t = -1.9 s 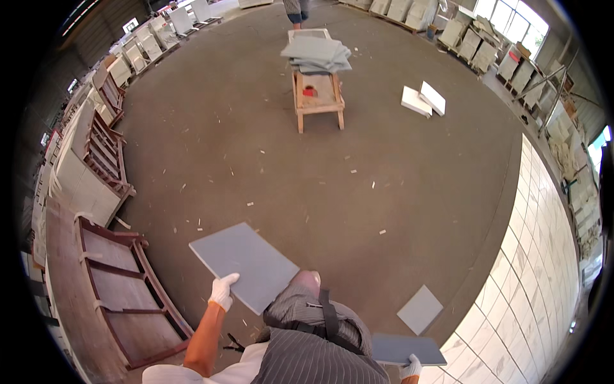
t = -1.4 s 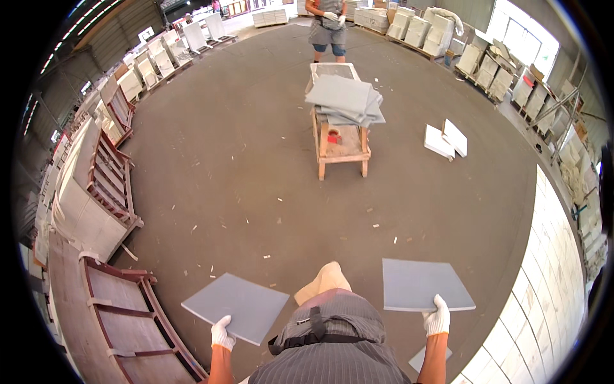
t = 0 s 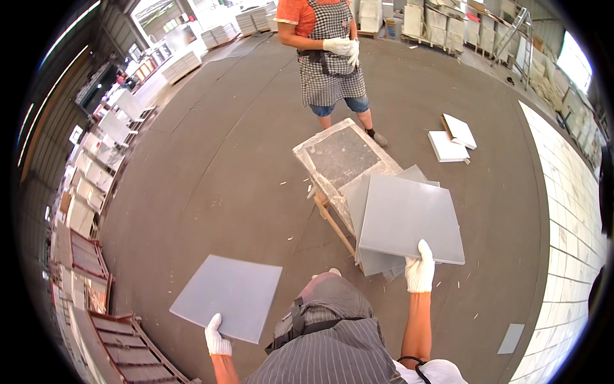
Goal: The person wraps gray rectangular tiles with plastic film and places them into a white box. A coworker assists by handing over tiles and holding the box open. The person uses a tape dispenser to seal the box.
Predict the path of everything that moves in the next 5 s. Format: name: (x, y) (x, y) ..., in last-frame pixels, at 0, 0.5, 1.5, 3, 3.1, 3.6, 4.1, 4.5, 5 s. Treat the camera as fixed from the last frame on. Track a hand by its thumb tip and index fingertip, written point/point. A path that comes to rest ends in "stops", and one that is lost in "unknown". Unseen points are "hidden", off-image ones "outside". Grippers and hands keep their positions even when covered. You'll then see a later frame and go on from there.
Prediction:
gray square tile: (228, 296) (275, 161) (326, 159) hidden hidden hidden hidden hidden hidden
gray square tile: (411, 219) (399, 218) (386, 200) stops
left hand: (218, 316)/(218, 310) (258, 170)/(261, 167) (307, 176)/(310, 179) (419, 324)/(412, 321) (442, 316)/(436, 311) (531, 331)/(528, 328) (527, 333)/(524, 330) (514, 326)/(514, 320) (524, 329)/(516, 326)
right hand: (421, 243)/(423, 234) (400, 246)/(401, 245) (345, 284)/(335, 291) unknown

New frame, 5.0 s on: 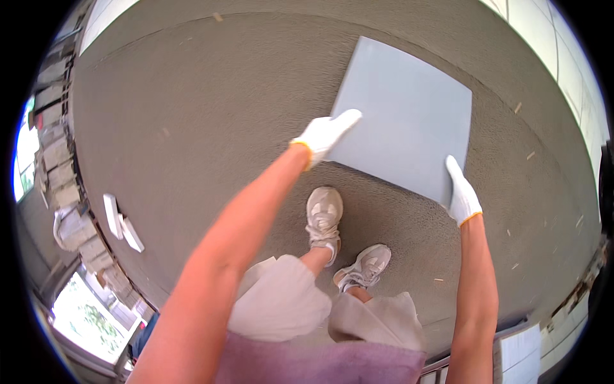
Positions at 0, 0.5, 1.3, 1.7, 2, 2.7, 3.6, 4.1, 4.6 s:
gray square tile: (403, 120) outside outside outside outside outside outside outside (188, 381)
left hand: (359, 114)/(339, 126) outside outside outside outside outside outside/(207, 382) (214, 383)/(212, 379) (215, 380)/(212, 375)

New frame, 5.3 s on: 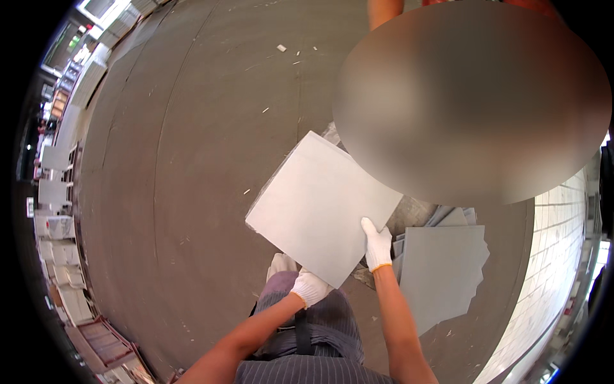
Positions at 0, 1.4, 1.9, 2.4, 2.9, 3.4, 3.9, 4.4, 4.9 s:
gray square tile: (439, 272) (433, 279) (405, 292) (324, 211) (327, 212) (346, 217) (346, 212) (344, 216) (336, 219)
gray square tile: (321, 206) (332, 269) (332, 269) (332, 269) (332, 269) (332, 269) (332, 269) (332, 269) hidden
clear plastic film sheet: hidden (438, 165) (438, 165) (438, 165) (438, 165) (438, 165) (384, 173) stops
left hand: (335, 282)/(335, 269) (427, 246)/(415, 218) (336, 264)/(316, 262) (260, 198)/(242, 211) (270, 206)/(256, 190) (364, 197)/(350, 157) (355, 175)/(359, 154) (392, 175)/(394, 162) (370, 188)/(377, 162)
right hand: (364, 221)/(369, 220) (399, 323)/(395, 326) (392, 347)/(397, 341) (340, 260)/(351, 263) (341, 266)/(359, 271) (377, 207)/(387, 197) (361, 247)/(394, 242) (351, 274)/(339, 268) (336, 271)/(343, 281)

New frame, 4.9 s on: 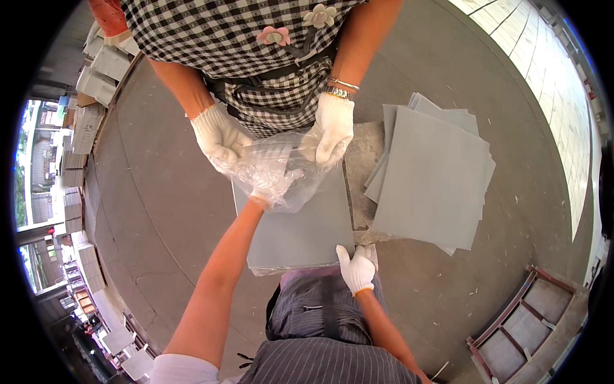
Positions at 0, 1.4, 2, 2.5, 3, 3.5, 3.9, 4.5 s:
gray square tile: (431, 178) (431, 178) (431, 178) (431, 178) (431, 178) (435, 171) (435, 170) (407, 161)
clear plastic film sheet: (278, 171) (291, 197) (302, 208) (304, 203) (299, 201) (289, 206) stops
left hand: (298, 172)/(287, 149) (257, 236)/(260, 230) (249, 223)/(246, 223) (283, 236)/(295, 225) (356, 244)/(315, 222) (353, 249)/(310, 222) (354, 245)/(313, 220) (353, 247)/(313, 217)
right hand: (338, 249)/(355, 250) (343, 217)/(343, 205) (358, 240)/(359, 237) (356, 230)/(367, 230) (358, 240)/(364, 237) (467, 211)/(477, 210) (469, 207)/(471, 198) (487, 200)/(476, 194)

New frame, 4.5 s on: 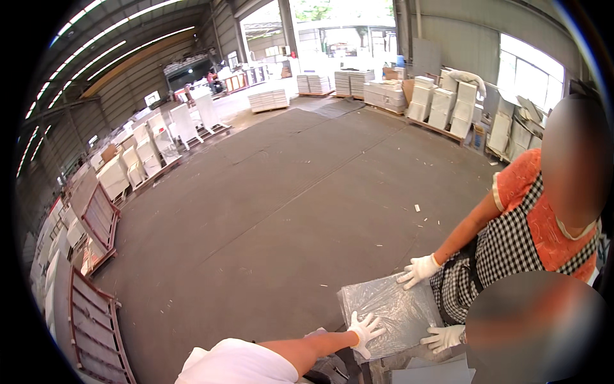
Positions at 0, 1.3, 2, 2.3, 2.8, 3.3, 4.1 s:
gray square tile: (432, 375) outside (417, 337) (414, 312) (414, 298) (382, 312) (388, 314)
left hand: (366, 357)/(385, 328) (368, 351)/(383, 323) (366, 356)/(382, 329) (365, 357)/(380, 331) (364, 358)/(379, 333) (354, 358)/(367, 342) (331, 327)/(335, 324)
right hand: outside outside (422, 360)/(429, 358) (418, 327)/(428, 315) (417, 317)/(426, 301) (351, 332)/(360, 315) (351, 330)/(358, 318)

